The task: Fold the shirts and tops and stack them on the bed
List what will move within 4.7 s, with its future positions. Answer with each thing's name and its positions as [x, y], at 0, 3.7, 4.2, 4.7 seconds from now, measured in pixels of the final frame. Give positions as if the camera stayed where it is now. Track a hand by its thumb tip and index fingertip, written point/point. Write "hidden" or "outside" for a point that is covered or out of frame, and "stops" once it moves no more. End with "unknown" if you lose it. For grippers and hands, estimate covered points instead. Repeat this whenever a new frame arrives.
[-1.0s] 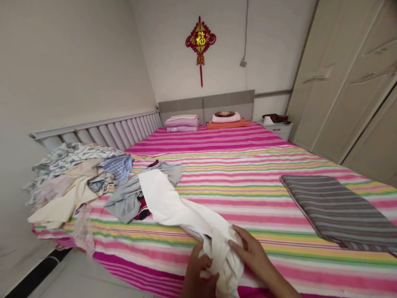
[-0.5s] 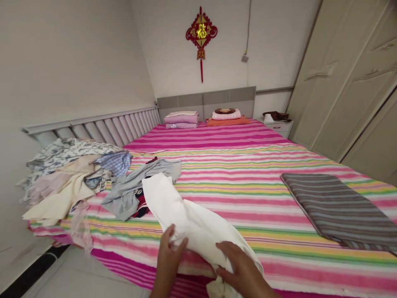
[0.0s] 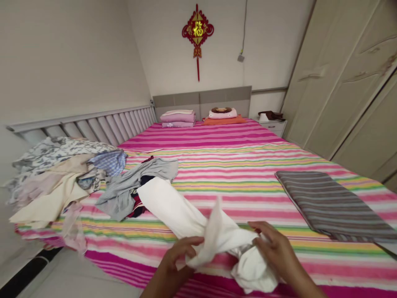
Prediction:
white T-shirt with ARMS print: [208, 230] [204, 208] stops
left hand: [197, 263]/[192, 263] [152, 226]/[145, 228] unknown
right hand: [256, 239]/[244, 226] [265, 191]/[265, 188] [284, 248]/[283, 239] [275, 251]/[276, 257]

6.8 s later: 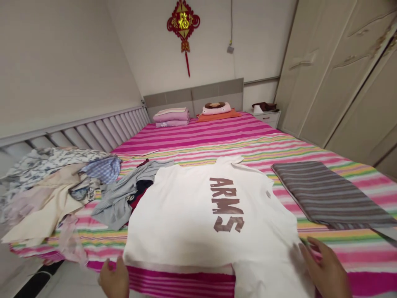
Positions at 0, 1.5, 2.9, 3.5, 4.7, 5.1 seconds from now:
white T-shirt with ARMS print: [208, 217] [206, 199] hidden [206, 208] stops
right hand: [296, 241]/[299, 237] [249, 202]/[249, 190] unknown

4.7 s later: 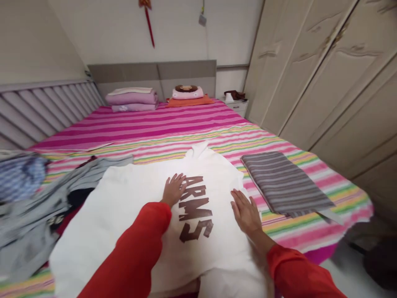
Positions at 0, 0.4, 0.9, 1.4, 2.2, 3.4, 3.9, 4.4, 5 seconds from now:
white T-shirt with ARMS print: [171, 217] [171, 217] [171, 217] [171, 217] [171, 217] [172, 223] [171, 221] [164, 204] [163, 193]
left hand: [184, 183]/[185, 176] [204, 218]/[203, 205] [143, 230]/[142, 218] [85, 265]/[79, 251] [124, 295]/[124, 277] outside outside [25, 254]/[27, 257] [70, 215]/[81, 209]
right hand: [233, 202]/[229, 191] [234, 202]/[230, 192] [234, 203]/[230, 191] [234, 202]/[229, 192] [266, 237]/[259, 222] [262, 279]/[254, 274] [260, 280]/[253, 276] [247, 204]/[242, 204] [221, 166]/[216, 164]

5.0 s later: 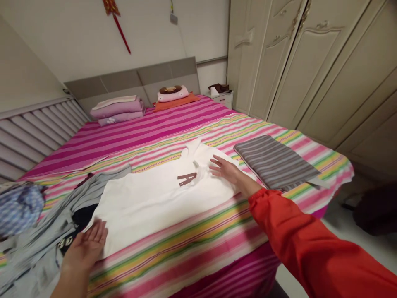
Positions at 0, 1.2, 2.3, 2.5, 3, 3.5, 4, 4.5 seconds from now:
white T-shirt with ARMS print: [167, 195] [165, 196] [180, 193] [180, 193] [172, 198] [170, 194] [170, 199] [171, 195]
left hand: [81, 232]/[90, 224] [176, 217]/[173, 205] [177, 221]/[175, 208] [140, 233]/[140, 219] [182, 183]/[181, 182] [201, 178]/[205, 176] [209, 187]/[211, 178] unknown
right hand: [217, 158]/[212, 157] [251, 181]/[251, 185] [216, 183]/[216, 174] [216, 184]/[217, 176] [216, 182]/[216, 174] [221, 180]/[222, 169] [230, 177]/[231, 169] [201, 187]/[197, 179]

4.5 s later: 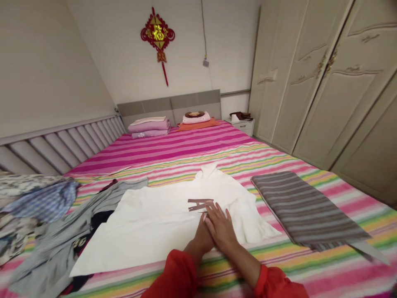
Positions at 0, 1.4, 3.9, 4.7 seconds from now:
white T-shirt with ARMS print: [179, 217] [191, 215] [187, 227] [176, 224]
right hand: [211, 217]/[208, 206] [226, 223]/[223, 210] unknown

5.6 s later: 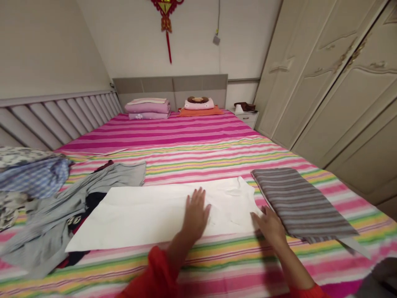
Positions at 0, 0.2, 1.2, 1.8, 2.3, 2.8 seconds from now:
white T-shirt with ARMS print: [174, 214] [176, 213] [152, 212] [155, 213] [153, 214] [151, 214]
left hand: [206, 206]/[204, 193] [230, 221]/[219, 204] [192, 210]/[194, 204] [182, 217]/[181, 214] [187, 232]/[187, 240] [210, 203]/[213, 197]
right hand: [253, 211]/[259, 206] [254, 212]/[259, 209] [179, 210]/[179, 198] [199, 221]/[196, 212] [191, 220]/[189, 205] [197, 227]/[192, 211]

